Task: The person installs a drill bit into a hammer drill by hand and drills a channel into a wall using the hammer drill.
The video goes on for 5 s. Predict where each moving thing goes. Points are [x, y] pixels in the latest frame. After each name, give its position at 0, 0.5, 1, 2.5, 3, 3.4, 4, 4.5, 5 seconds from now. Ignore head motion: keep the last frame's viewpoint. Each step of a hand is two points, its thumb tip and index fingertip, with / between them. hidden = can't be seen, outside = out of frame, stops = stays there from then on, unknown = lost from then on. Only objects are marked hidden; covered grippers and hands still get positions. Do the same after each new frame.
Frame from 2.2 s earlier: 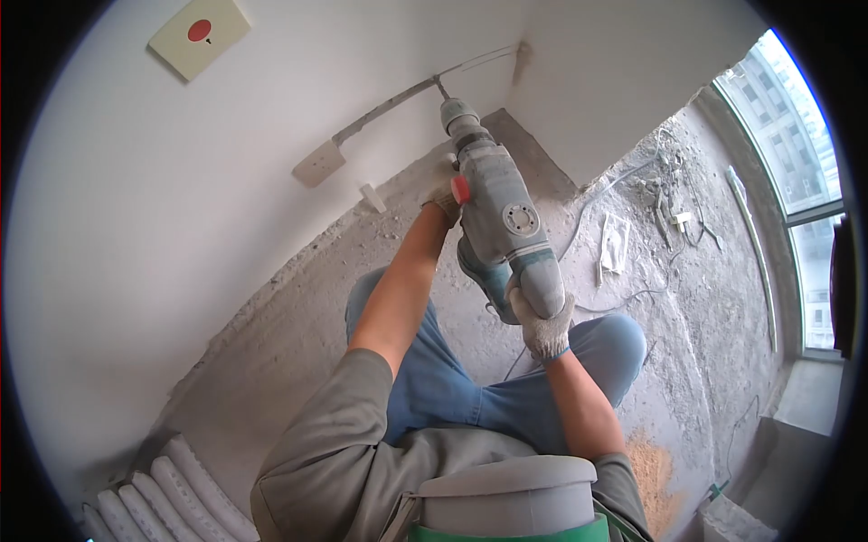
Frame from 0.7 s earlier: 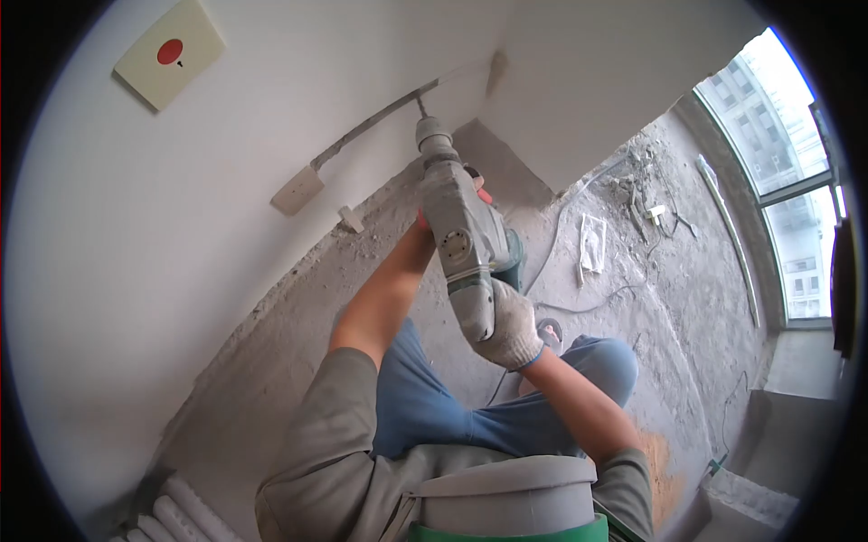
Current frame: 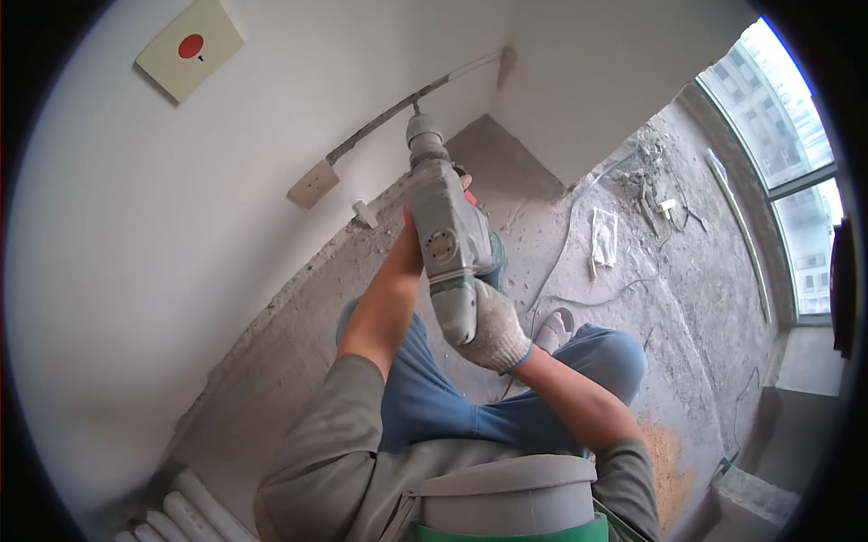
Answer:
gray and teal hammer drill: [449, 230] [440, 219] [446, 219] [473, 195] [482, 209] [480, 186] [476, 203] [507, 173] [506, 173]
left hand: [465, 181]/[458, 187] [475, 166]/[469, 174] [472, 156]/[467, 166] [502, 152]/[496, 165] [505, 161]/[503, 173] [503, 148]/[503, 167] [516, 173]/[506, 173] [520, 150]/[509, 162] [535, 139]/[526, 150]
right hand: [447, 325]/[459, 287] [429, 309]/[438, 275] [436, 313]/[441, 275] [464, 282]/[472, 249] [478, 301]/[486, 267] [472, 269]/[479, 241] [500, 289]/[510, 253] [485, 253]/[495, 223] [512, 247]/[519, 214]

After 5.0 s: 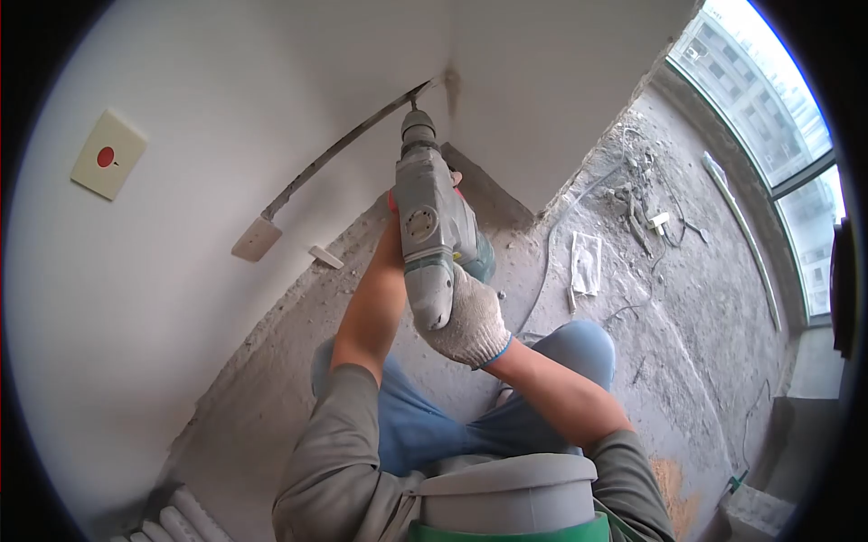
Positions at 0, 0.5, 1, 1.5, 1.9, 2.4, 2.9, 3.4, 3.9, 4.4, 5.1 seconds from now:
gray and teal hammer drill: [420, 221] [435, 218] [426, 205] [430, 195] [481, 177] [525, 175] [533, 177] [531, 175] [530, 157] [536, 174] [538, 157]
left hand: [463, 173]/[455, 187] [464, 178]/[453, 185] [456, 163]/[450, 175] [453, 173]/[447, 183] [465, 167]/[462, 170] [488, 159]/[484, 164] [487, 161]/[476, 167] [482, 160]/[477, 164] [493, 139]/[487, 140] [495, 156]/[486, 162] [503, 134]/[499, 136]
right hand: [418, 307]/[427, 269] [427, 311]/[437, 271] [402, 298]/[410, 256] [422, 291]/[430, 242] [523, 257]/[517, 216] [576, 224]/[567, 204] [601, 225]/[579, 202] [594, 220]/[576, 205] [587, 205]/[575, 212] [598, 229]/[577, 213] [603, 211]/[580, 185]

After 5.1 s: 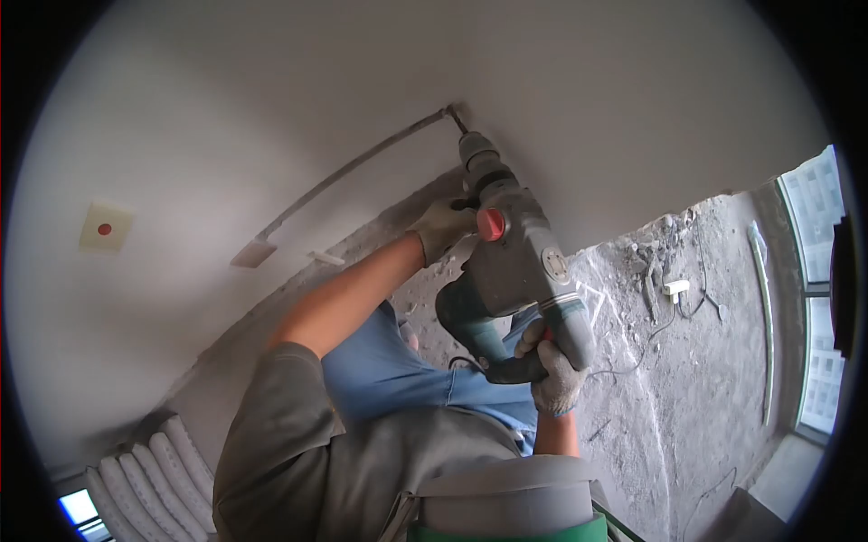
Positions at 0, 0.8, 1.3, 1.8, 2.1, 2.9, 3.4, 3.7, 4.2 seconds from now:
gray and teal hammer drill: [511, 253] [499, 241] [509, 261] [490, 237] [504, 261] [497, 252] [505, 263] [492, 250] [504, 264]
left hand: [488, 210]/[491, 203] [482, 201]/[481, 181] [483, 219]/[481, 213] [478, 199]/[479, 192] [481, 222]/[480, 220] [482, 215]/[482, 208] [481, 220]/[482, 217] [481, 208]/[485, 206] [474, 223]/[477, 221]
right hand: [544, 348]/[540, 304] [512, 324]/[502, 320] [525, 352]/[519, 335] [492, 320]/[487, 322] [519, 353]/[514, 330] [506, 333]/[499, 330] [519, 348]/[513, 330] [492, 327]/[490, 327] [522, 349]/[518, 321]

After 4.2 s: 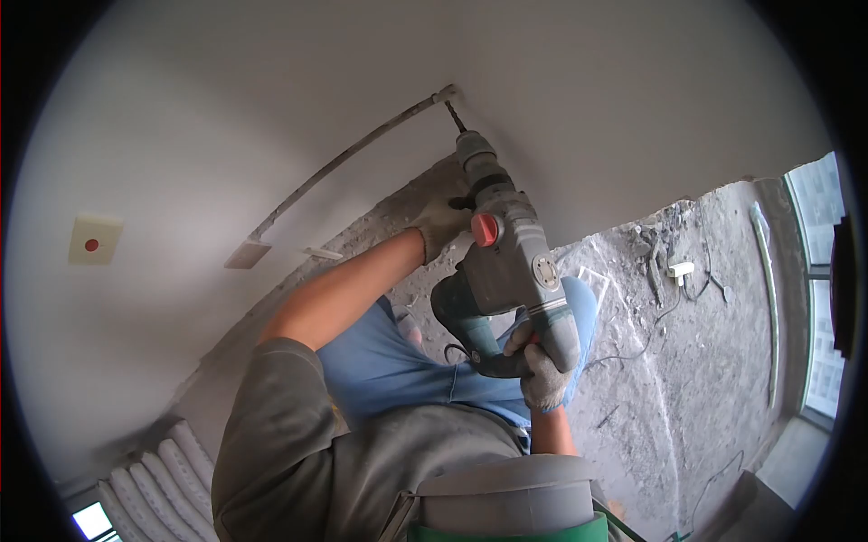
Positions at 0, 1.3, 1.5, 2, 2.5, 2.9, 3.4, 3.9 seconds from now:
gray and teal hammer drill: [507, 256] [499, 239] [495, 239] [506, 253] [493, 242] [502, 265] [487, 236] [510, 249]
left hand: [474, 212]/[477, 210] [480, 199]/[482, 191] [477, 197]/[484, 192] [479, 209]/[479, 207] [481, 199]/[485, 184] [483, 218]/[483, 211] [473, 188]/[481, 183] [488, 205]/[496, 205]
right hand: [531, 348]/[526, 318] [513, 328]/[506, 320] [503, 326]/[501, 321] [525, 349]/[525, 315] [496, 326]/[494, 325] [508, 364]/[504, 340] [485, 325]/[482, 326] [523, 354]/[516, 344]

